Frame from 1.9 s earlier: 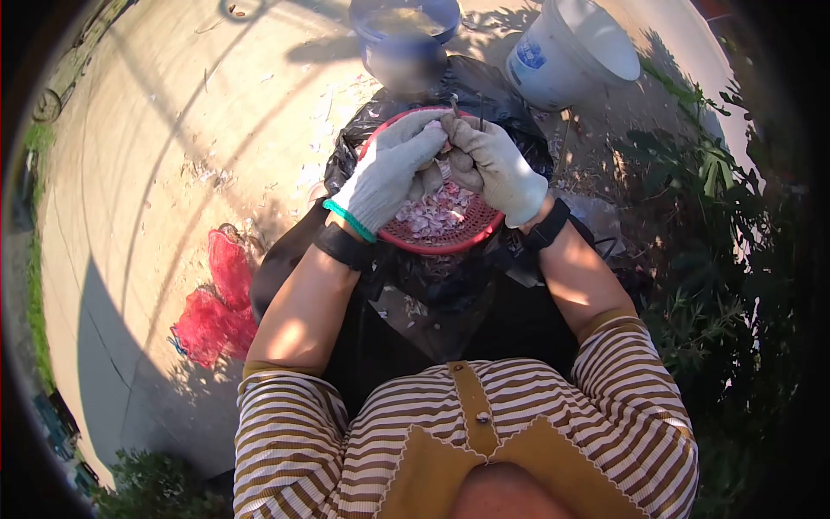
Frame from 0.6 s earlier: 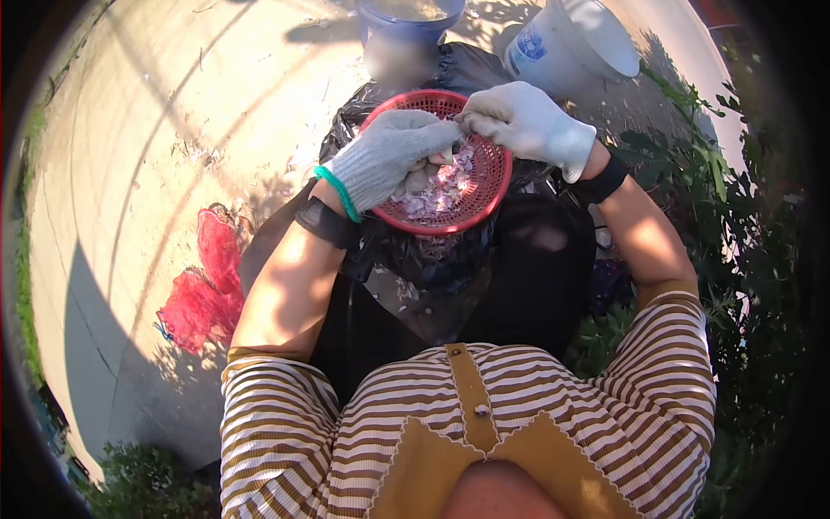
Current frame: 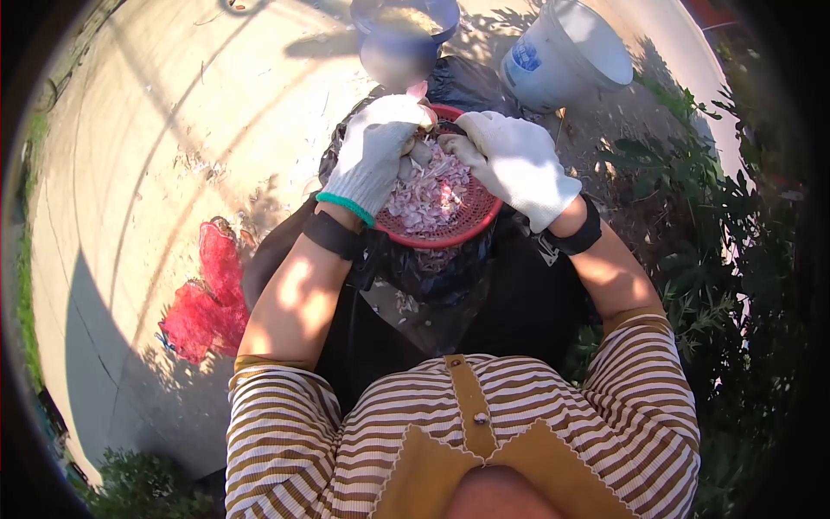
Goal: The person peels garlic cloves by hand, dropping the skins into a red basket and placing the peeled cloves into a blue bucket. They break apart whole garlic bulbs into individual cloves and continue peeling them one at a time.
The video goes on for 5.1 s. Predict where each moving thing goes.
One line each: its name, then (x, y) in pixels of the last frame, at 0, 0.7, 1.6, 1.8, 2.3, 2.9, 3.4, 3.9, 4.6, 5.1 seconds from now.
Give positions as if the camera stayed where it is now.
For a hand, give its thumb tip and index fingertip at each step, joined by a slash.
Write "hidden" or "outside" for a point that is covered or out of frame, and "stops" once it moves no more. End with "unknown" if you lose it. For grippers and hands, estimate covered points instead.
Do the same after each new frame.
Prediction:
small metal peeling tool: (447, 128) (450, 115) (434, 117) (435, 118) (467, 99) (455, 109) (435, 101) (474, 111) (468, 102) (461, 129)
garlic clove: (427, 117) (435, 133) (412, 106) (413, 108) (419, 103) (428, 112) (418, 104) (429, 114) (444, 127) (438, 124)
left hand: (424, 113)/(431, 123) (425, 125)/(433, 141) (399, 95)/(413, 107) (400, 92)/(417, 111) (403, 93)/(420, 104) (421, 110)/(426, 106) (405, 100)/(422, 107) (436, 118)/(441, 105) (455, 135)/(454, 116) (440, 137)/(440, 110)
right hand: (454, 142)/(471, 137) (460, 116)/(465, 115) (439, 128)/(441, 129) (441, 121)/(442, 138) (445, 105)/(437, 126) (435, 127)/(443, 117) (465, 102)/(445, 119) (437, 133)/(435, 126) (484, 91)/(462, 112) (473, 145)/(480, 142)

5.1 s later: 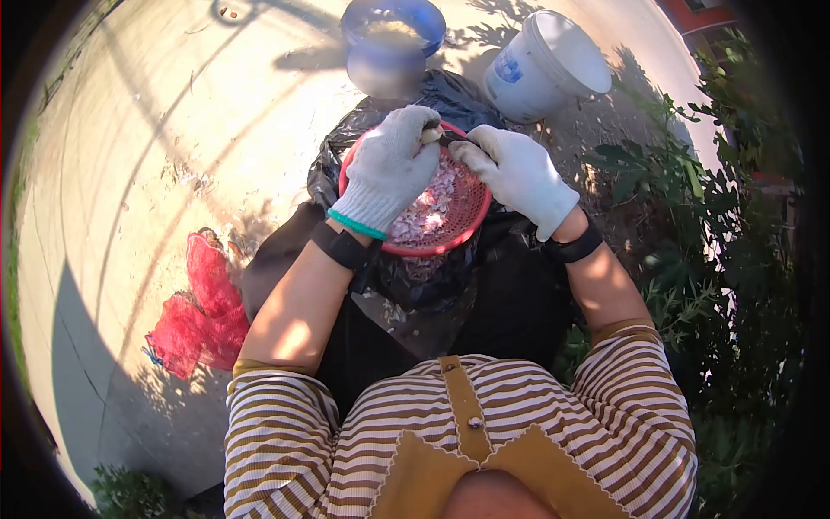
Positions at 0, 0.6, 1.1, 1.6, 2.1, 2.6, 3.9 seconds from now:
small metal peeling tool: (453, 138) (473, 153) (464, 153) (484, 162) (471, 172) (477, 164) (469, 154)
garlic clove: (432, 132) (424, 132) (440, 155) (440, 154) (447, 176) (453, 163) (449, 150)
left hand: (433, 144)/(433, 119) (430, 135)/(437, 118) (443, 160)/(453, 132) (437, 154)/(450, 136) (440, 181)/(454, 157) (445, 171)/(464, 147) (456, 149)/(461, 147)
right hand: (464, 152)/(469, 150) (479, 154)/(479, 162) (473, 164)/(503, 162) (484, 165)/(501, 180) (482, 177)/(501, 172) (480, 168)/(486, 183) (482, 159)/(481, 170)

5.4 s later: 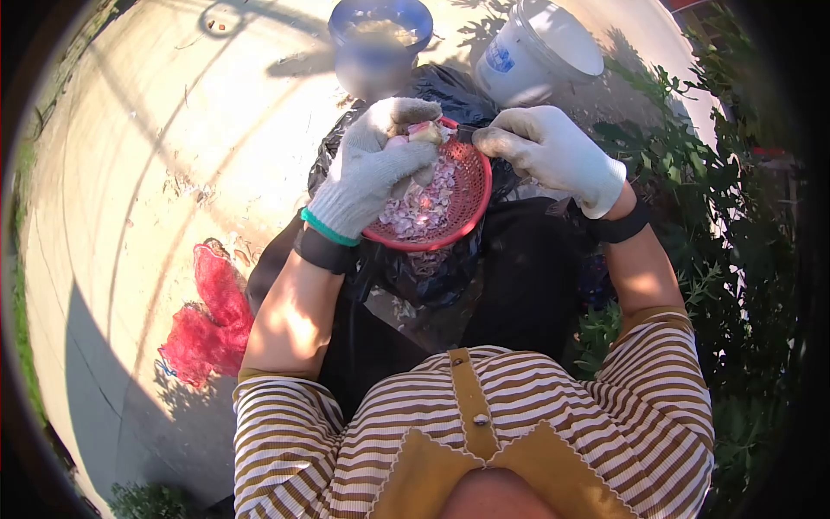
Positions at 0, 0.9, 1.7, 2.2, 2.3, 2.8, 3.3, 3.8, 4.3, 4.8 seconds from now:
small metal peeling tool: (467, 135) (459, 139) (444, 126) (450, 112) (455, 108) (462, 135) (475, 131) (480, 132) (451, 128) (491, 110)
garlic clove: (429, 134) (434, 136) (411, 120) (435, 150) (428, 143) (430, 135) (440, 148) (426, 125) (423, 120) (414, 124)
garlic clove: hidden hidden (399, 160) (408, 184) (402, 177) (400, 175) (399, 174) (397, 172) (403, 172) (392, 176)
left hand: (430, 145)/(429, 113) (445, 150)/(446, 125) (403, 106)/(417, 119) (426, 132)/(434, 135) (430, 140)/(437, 131) (435, 147)/(428, 116) (436, 169)/(442, 126) (421, 128)/(439, 114) (428, 122)/(444, 118) (397, 114)/(436, 116)
right hand: (480, 141)/(495, 155) (476, 142)/(486, 144) (456, 139)/(471, 131) (472, 120)/(484, 118) (476, 113)/(492, 112) (473, 150)/(494, 140) (496, 138)/(508, 135) (496, 142)/(521, 142) (467, 141)/(480, 130) (503, 115)/(516, 114)

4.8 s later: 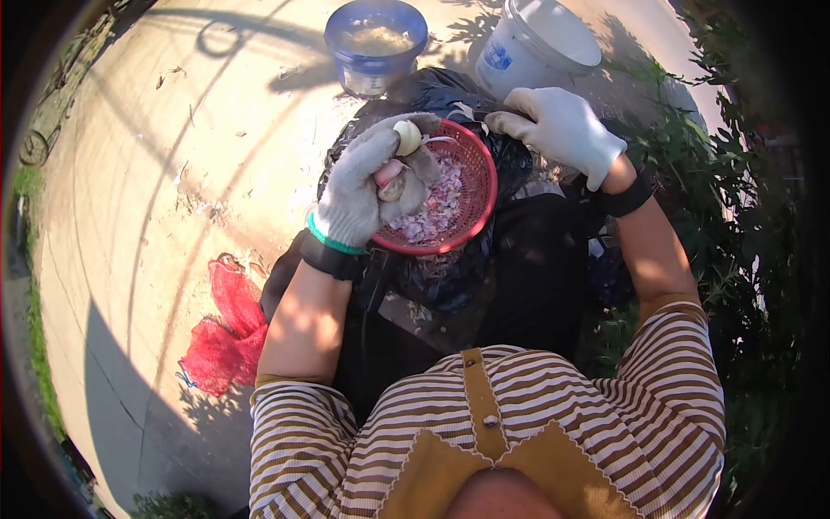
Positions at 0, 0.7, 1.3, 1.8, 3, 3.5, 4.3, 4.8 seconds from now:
small metal peeling tool: (485, 114) (452, 122) (449, 113) (457, 144) (435, 47) (415, 134) (450, 100) (443, 130)
garlic clove: (407, 136) (415, 142) (427, 131) (437, 147) hidden hidden hidden hidden
garlic clove: (388, 171) (393, 171) hidden hidden (377, 137) hidden hidden (417, 126)
garlic clove: (390, 188) (395, 188) hidden hidden (381, 150) hidden hidden hidden
left hand: (389, 129)/(428, 126) (398, 124)/(436, 128) (428, 134)/(432, 117) (437, 154)/(439, 126) (366, 106)/(385, 113) (373, 93)/(418, 112) (437, 128)/(434, 112) (422, 136)/(415, 114)
right hand: (497, 118)/(510, 115) (466, 136)/(482, 132) (459, 106)/(462, 132) (471, 146)/(487, 145) (422, 56)/(432, 76) (408, 153)/(401, 123) (432, 107)/(431, 125) (458, 112)/(445, 157)

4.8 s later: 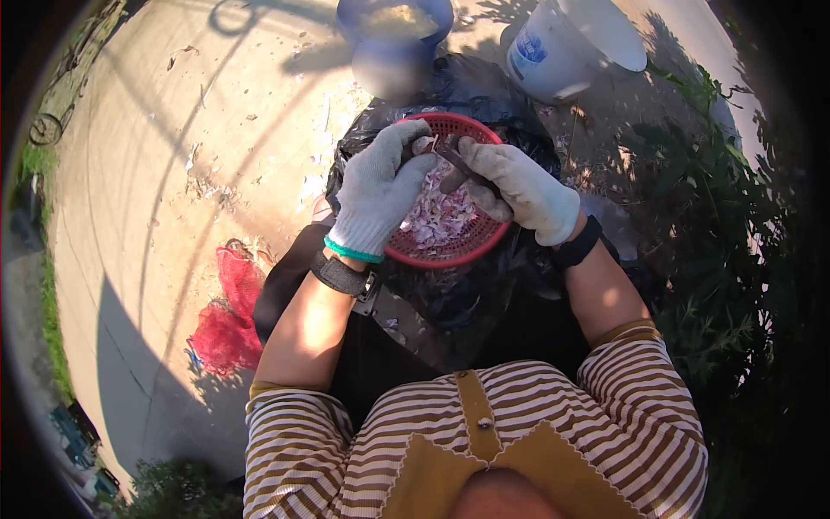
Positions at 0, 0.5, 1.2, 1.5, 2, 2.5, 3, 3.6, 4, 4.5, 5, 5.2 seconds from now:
small metal peeling tool: (451, 157) (444, 158) (444, 162) (457, 179) (456, 187) (455, 176) (454, 167) (448, 155) (465, 147) (441, 148) (437, 136) (438, 131)
garlic clove: (423, 145) (428, 157) (431, 151) (413, 151) (440, 187) (443, 176) (440, 171) (432, 159) (417, 149) (425, 154) (429, 151) (430, 148)
left hand: (428, 158)/(422, 129) (430, 164)/(430, 144) (427, 153)/(438, 151) (403, 141)/(415, 131) (435, 187)/(445, 171) (442, 175)/(452, 163) (444, 183)/(443, 142) (438, 164)/(433, 127) (422, 153)/(423, 134) (431, 160)/(432, 147) (426, 156)/(424, 137) (433, 157)/(427, 135)
right hand: (471, 138)/(452, 189) (452, 155)/(455, 192) (455, 159)/(456, 189) (468, 187)/(486, 191) (468, 185)/(472, 206) (463, 179)/(468, 199) (459, 170)/(465, 176) (460, 155)/(469, 178) (479, 147)/(486, 162) (454, 150)/(448, 169) (445, 141)/(433, 170) (445, 136)/(434, 162)

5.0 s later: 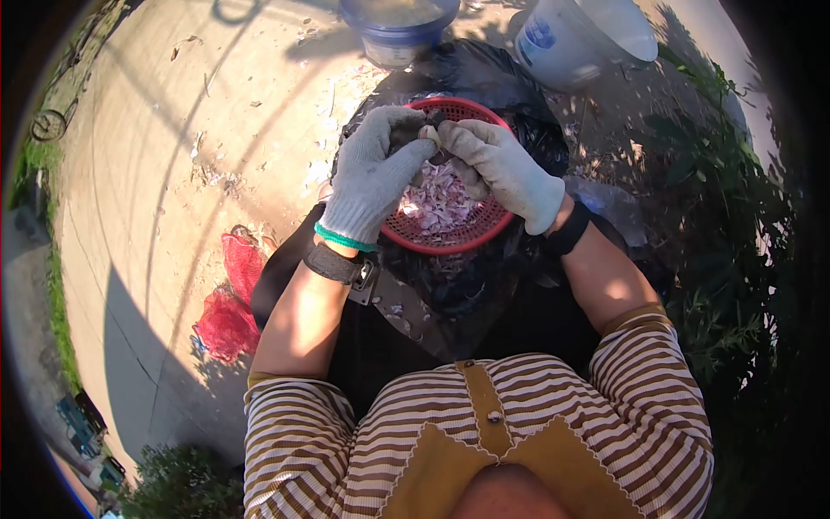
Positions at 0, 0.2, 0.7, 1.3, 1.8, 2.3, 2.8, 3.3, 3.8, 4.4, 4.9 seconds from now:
small metal peeling tool: (437, 119) (438, 115) (458, 135) (453, 144) (452, 144) (452, 142) (454, 148) (450, 147) (450, 139) (448, 136) (473, 116)
left hand: (426, 140)/(425, 121) (434, 141)/(428, 119) (429, 146)/(428, 118) (439, 153)/(441, 123) (438, 143)/(439, 123) (437, 152)/(436, 121) (440, 158)/(441, 128) (432, 129)/(438, 122) (434, 142)/(433, 110) (437, 135)/(433, 118) (431, 135)/(429, 119)
right hand: (445, 125)/(433, 155) (446, 120)/(435, 147) (468, 132)/(472, 165) (459, 144)/(474, 174) (460, 153)/(466, 181) (458, 147)/(468, 175) (464, 153)/(471, 183) (462, 150)/(466, 181) (461, 142)/(470, 173) (459, 142)/(464, 174) (468, 123)/(467, 158)

